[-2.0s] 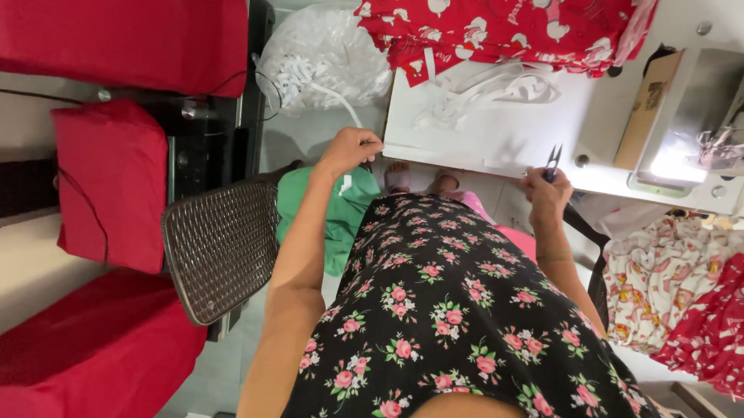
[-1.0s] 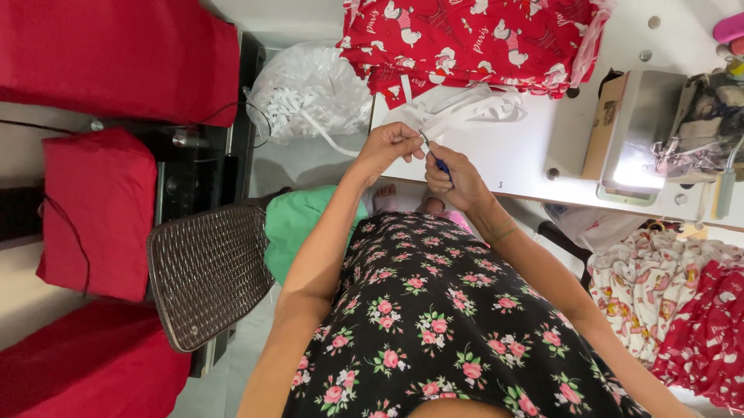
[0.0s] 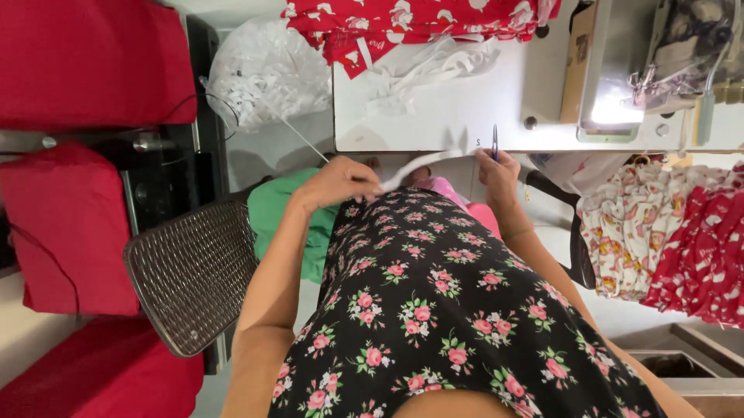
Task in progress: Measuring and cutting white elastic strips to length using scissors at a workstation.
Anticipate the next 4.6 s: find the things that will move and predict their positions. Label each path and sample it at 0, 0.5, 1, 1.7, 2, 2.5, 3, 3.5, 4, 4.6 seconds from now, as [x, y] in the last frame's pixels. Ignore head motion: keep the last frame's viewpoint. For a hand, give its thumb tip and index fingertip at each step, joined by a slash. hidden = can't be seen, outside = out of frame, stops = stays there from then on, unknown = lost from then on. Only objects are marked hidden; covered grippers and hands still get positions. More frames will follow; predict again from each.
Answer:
blue-handled thread snips: [495, 143] [491, 148] [490, 150] [427, 141] [412, 134] [409, 132] [420, 130] [463, 138] [496, 144] [491, 143]
long white elastic strip: [401, 175] [352, 152] [342, 153] [388, 105] [388, 107] [385, 106] [385, 133] [425, 176] [357, 151] [339, 153]
left hand: [374, 189]/[377, 186] [337, 156]/[335, 150] [328, 157]/[330, 150] [391, 109]/[389, 102] [392, 115]/[386, 105] [389, 111]/[376, 104] [393, 127]/[382, 116] [363, 186]/[370, 184] [326, 154]/[326, 152] [324, 156]/[327, 151]
right hand: [478, 152]/[480, 158] [474, 152]/[478, 158] [472, 154]/[478, 160] [422, 121]/[418, 139] [405, 114]/[399, 141] [402, 111]/[399, 139] [397, 135]/[404, 130] [663, 154]/[672, 117] [480, 148]/[483, 153] [474, 152]/[479, 154]

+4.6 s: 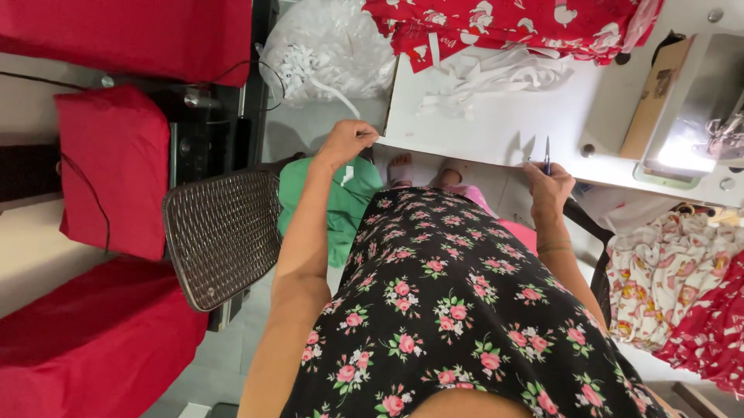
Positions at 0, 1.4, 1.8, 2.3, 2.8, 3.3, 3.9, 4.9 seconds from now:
blue-handled thread snips: [546, 159] [456, 135] [461, 127] [570, 151] [549, 160] [545, 163] [624, 99] [467, 137]
long white elastic strip: [389, 140] [434, 110] [436, 117] [412, 146] [414, 146] [393, 141] [458, 93] [445, 108]
left hand: [374, 141]/[378, 136] [438, 114]/[437, 111] [443, 123]/[441, 118] [398, 150]/[396, 150] [397, 147]/[396, 145] [381, 143]/[381, 135] [450, 103]/[451, 94] [448, 113]/[435, 103]
right hand: [526, 165]/[531, 168] [451, 115]/[446, 142] [455, 122]/[456, 140] [542, 156]/[545, 157] [526, 165]/[530, 171] [523, 167]/[527, 171] [606, 74]/[602, 95] [462, 117]/[454, 140]

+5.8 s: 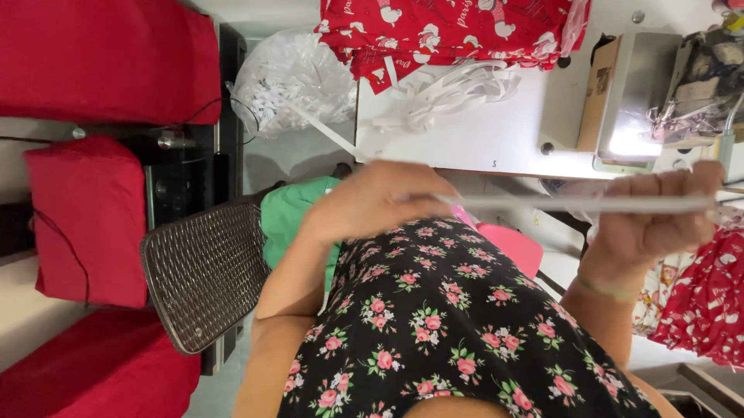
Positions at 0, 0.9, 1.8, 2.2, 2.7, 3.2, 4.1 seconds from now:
blue-handled thread snips: hidden [515, 165] [513, 164] [514, 163] [477, 157] [428, 148] [528, 159]
long white elastic strip: [477, 202] [407, 162] [363, 157] [363, 157] [408, 115] [408, 126] [418, 194]
left hand: [444, 208]/[455, 197] [392, 165]/[387, 166] [352, 161]/[353, 157] [351, 161]/[352, 157] [405, 125]/[404, 118] [411, 130]/[407, 124] [390, 201]/[395, 204]
right hand: [680, 209]/[679, 195] [498, 169]/[500, 175] [494, 168]/[498, 171] [495, 168]/[498, 172] [485, 110]/[481, 122] [423, 129]/[417, 153] [506, 156]/[510, 164]

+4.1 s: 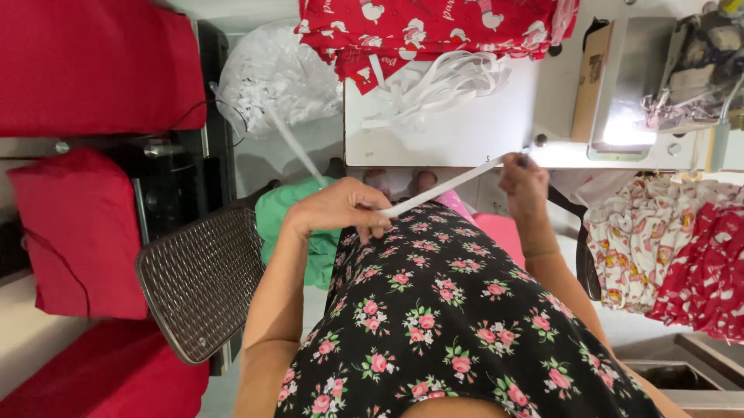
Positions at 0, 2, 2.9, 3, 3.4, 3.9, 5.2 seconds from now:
blue-handled thread snips: [523, 159] hidden [510, 167] [506, 166] [505, 167] [561, 120] [432, 159]
long white elastic strip: [413, 202] [368, 165] [365, 170] [361, 167] [355, 167] [379, 132] [402, 173]
left hand: [384, 213]/[389, 216] [250, 222]/[252, 209] [348, 174]/[349, 170] [345, 171]/[347, 166] [342, 171]/[344, 166] [371, 140]/[374, 141] [413, 167]/[410, 159]

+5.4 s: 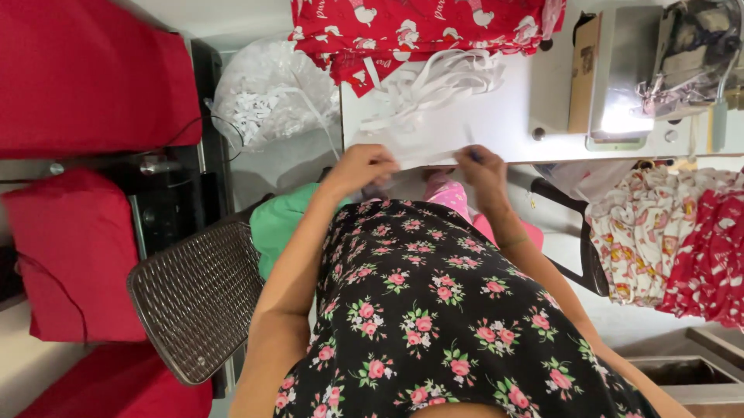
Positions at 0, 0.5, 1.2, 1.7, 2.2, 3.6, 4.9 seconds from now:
blue-handled thread snips: [473, 147] [509, 154] [505, 154] [460, 155] [401, 155] [506, 160] [407, 153]
long white elastic strip: [412, 164] [358, 162] [353, 168] [376, 121] [382, 134] [360, 171] [382, 126]
left hand: [395, 168]/[392, 165] [332, 164]/[332, 161] [338, 170]/[337, 164] [371, 127]/[371, 123] [382, 138]/[381, 134] [338, 175]/[338, 172] [381, 128]/[382, 125]
right hand: [453, 156]/[455, 158] [488, 160]/[494, 165] [483, 162]/[491, 165] [473, 103]/[472, 109] [392, 137]/[390, 160] [485, 164]/[489, 170] [400, 138]/[396, 158]

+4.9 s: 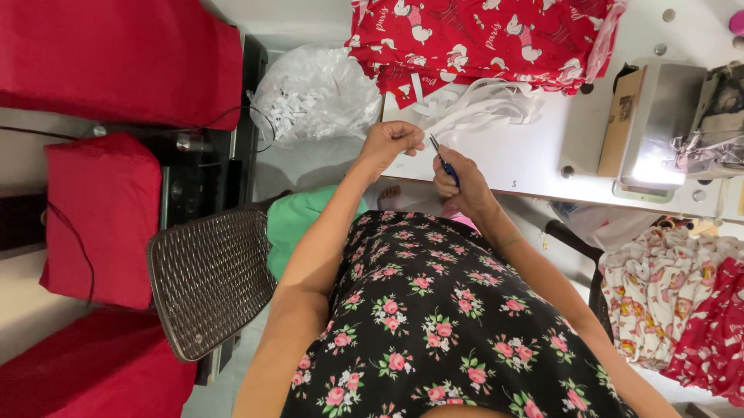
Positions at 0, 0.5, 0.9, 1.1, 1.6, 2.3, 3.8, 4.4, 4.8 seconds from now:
blue-handled thread snips: [445, 164] [439, 157] [529, 113] [596, 119] [500, 155] hidden [540, 187] [537, 189] [542, 183]
long white elastic strip: [423, 136] [420, 139] [450, 78] [212, 31] [379, 132] [456, 143] [435, 180] [392, 171] [390, 168]
left hand: [423, 137]/[423, 135] [425, 139]/[424, 136] [422, 66]/[432, 67] outside [475, 154]/[480, 129] [373, 143]/[371, 145] [417, 179]/[413, 179] [376, 170]/[374, 169] [377, 169]/[379, 169]
right hand: [442, 148]/[433, 166] [436, 140]/[431, 163] [514, 128]/[502, 140] [568, 133]/[549, 136] [472, 160]/[480, 151] [705, 174]/[687, 166] [516, 186]/[520, 192] [513, 188]/[518, 193] [518, 183]/[525, 189]

